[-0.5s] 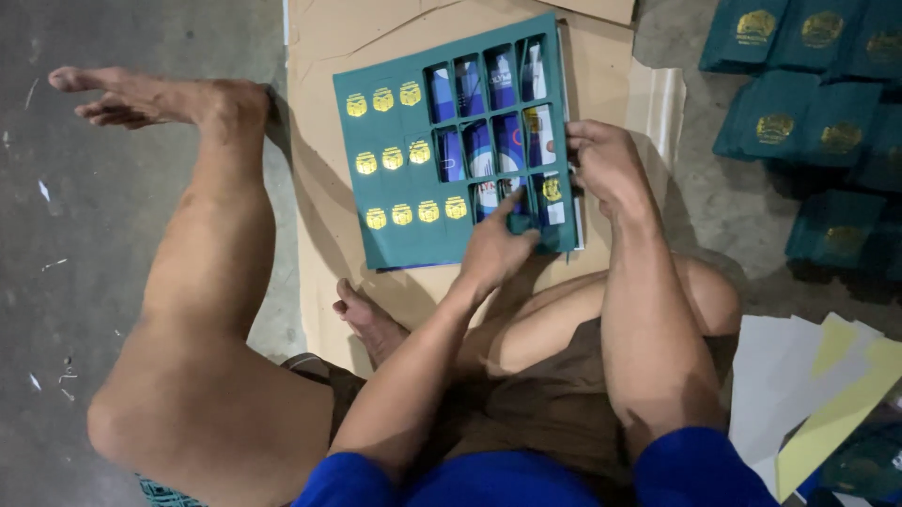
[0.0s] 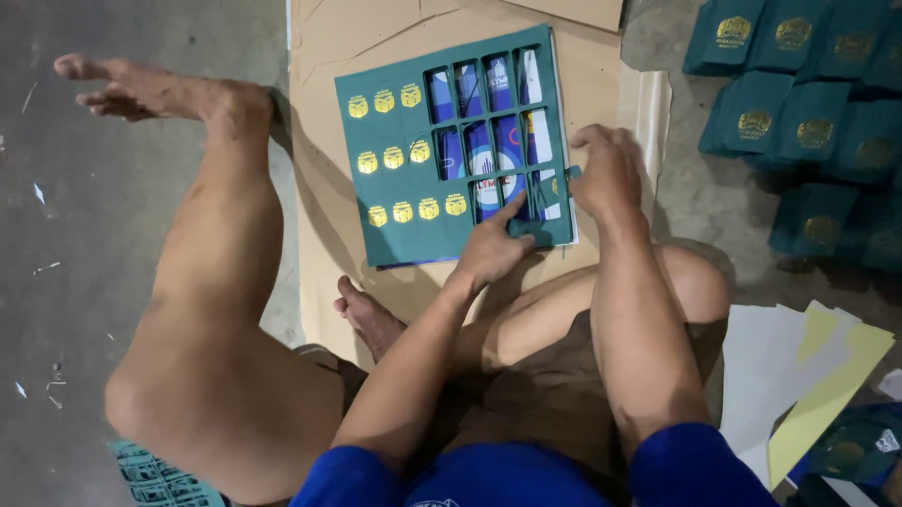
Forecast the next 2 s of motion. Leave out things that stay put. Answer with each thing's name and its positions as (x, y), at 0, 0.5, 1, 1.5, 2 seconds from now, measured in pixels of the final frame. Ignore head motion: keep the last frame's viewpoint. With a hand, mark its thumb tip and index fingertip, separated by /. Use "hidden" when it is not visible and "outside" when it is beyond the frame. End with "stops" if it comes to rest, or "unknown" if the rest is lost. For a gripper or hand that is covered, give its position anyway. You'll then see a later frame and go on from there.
stack of green QR-code tags: (521, 230) (479, 239) (480, 235) (458, 233) (457, 234)
single green QR-code tag: (575, 177) (585, 176) (597, 178) (515, 194) (444, 233)
left hand: (530, 240)/(520, 189) (474, 200)/(501, 189) (460, 191)/(500, 190) (421, 187)/(469, 172) (414, 187)/(455, 163)
right hand: (584, 175)/(576, 143) (587, 189)/(599, 170) (593, 194)/(612, 177) (538, 213)/(520, 212) (457, 229)/(463, 222)

